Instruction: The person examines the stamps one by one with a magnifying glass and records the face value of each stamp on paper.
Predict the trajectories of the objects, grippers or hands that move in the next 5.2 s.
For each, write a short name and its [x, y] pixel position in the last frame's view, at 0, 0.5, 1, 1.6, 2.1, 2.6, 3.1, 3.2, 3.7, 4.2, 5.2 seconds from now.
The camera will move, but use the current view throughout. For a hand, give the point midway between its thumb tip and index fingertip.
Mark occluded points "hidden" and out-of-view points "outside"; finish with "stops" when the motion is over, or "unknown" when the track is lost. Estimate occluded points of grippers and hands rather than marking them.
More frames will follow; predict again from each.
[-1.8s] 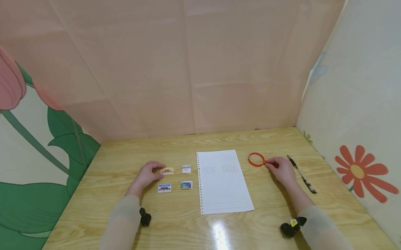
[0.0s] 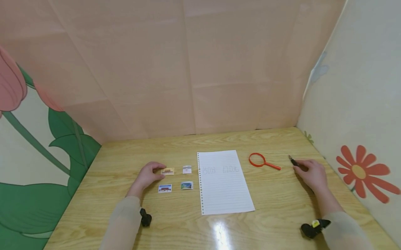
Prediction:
black pen: [302, 176] [301, 173] [286, 172] [265, 179] [246, 182] [240, 168] [227, 175] [226, 176] [223, 176] [222, 176] [225, 178]
left hand: [172, 172] [171, 171] [182, 172] [211, 192] [212, 198] [213, 200] stops
right hand: [304, 165] [301, 163] [286, 163] [262, 169] [247, 170] [233, 168] [219, 178] [218, 179] [218, 181] [217, 181] [219, 184]

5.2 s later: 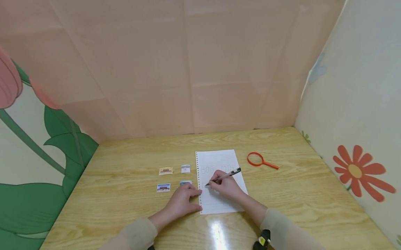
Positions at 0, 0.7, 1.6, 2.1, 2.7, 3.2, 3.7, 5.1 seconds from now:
black pen: [224, 177] [223, 178] [223, 177] [226, 178] [224, 175] [226, 175] [228, 174] [232, 174]
right hand: [218, 184] [218, 184] [218, 182] [221, 184] [219, 180] [221, 180] [223, 180] [227, 179]

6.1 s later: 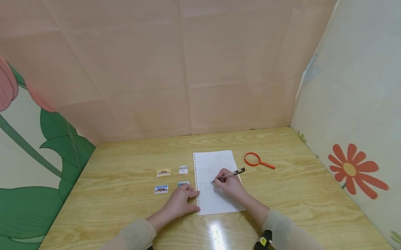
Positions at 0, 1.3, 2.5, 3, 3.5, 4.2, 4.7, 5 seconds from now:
black pen: [228, 176] [231, 177] [237, 177] [243, 175] [248, 178] [264, 180] [287, 175] [290, 175]
right hand: [224, 181] [226, 182] [230, 180] [235, 174] [242, 170] [260, 166] [285, 161] [291, 162]

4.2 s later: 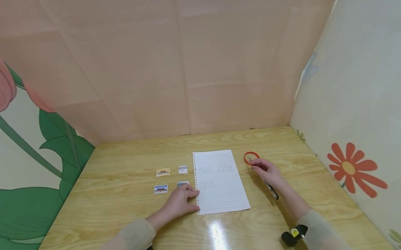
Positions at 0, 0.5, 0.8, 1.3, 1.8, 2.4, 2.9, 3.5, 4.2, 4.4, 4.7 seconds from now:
red magnifying glass: [256, 158] [256, 158] [256, 158] [256, 158] [256, 158] [256, 158] [256, 158] [257, 161] [252, 161] [243, 159] [229, 162]
black pen: [264, 179] [286, 174] [289, 174] stops
right hand: [259, 165] [285, 160] [290, 161] [292, 161] [291, 162] [283, 160] [271, 161] [268, 163] [263, 162] [255, 162] [240, 164]

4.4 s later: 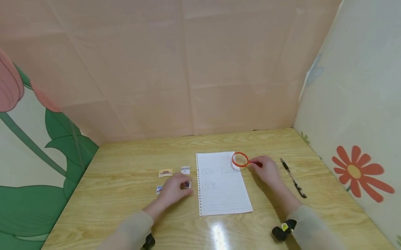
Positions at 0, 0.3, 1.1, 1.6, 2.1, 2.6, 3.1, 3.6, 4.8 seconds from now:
red magnifying glass: [246, 161] [232, 164] [203, 169] [197, 171] [194, 171] [194, 170] [194, 170] [197, 169] [254, 162]
left hand: [200, 186] [196, 174] [194, 172] stops
right hand: [258, 164] [243, 166] [213, 170] [208, 171] [205, 170] [204, 170] [204, 170] [208, 169] [265, 164]

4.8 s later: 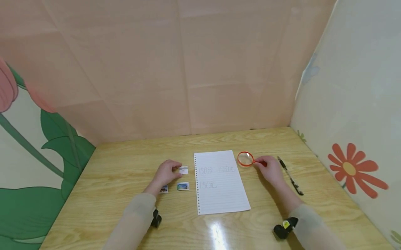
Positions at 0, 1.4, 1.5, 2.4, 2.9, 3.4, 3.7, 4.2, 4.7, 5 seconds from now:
black pen: [290, 176] [290, 176] [290, 176] [290, 176] [290, 176] [291, 176] [290, 174] [278, 175] [265, 177] [259, 168]
left hand: [189, 170] [212, 187] [215, 189] [218, 198] stops
right hand: [262, 163] [270, 159] [273, 159] [290, 160] [290, 162] [292, 164] [291, 163] [276, 160] [259, 165] [249, 168]

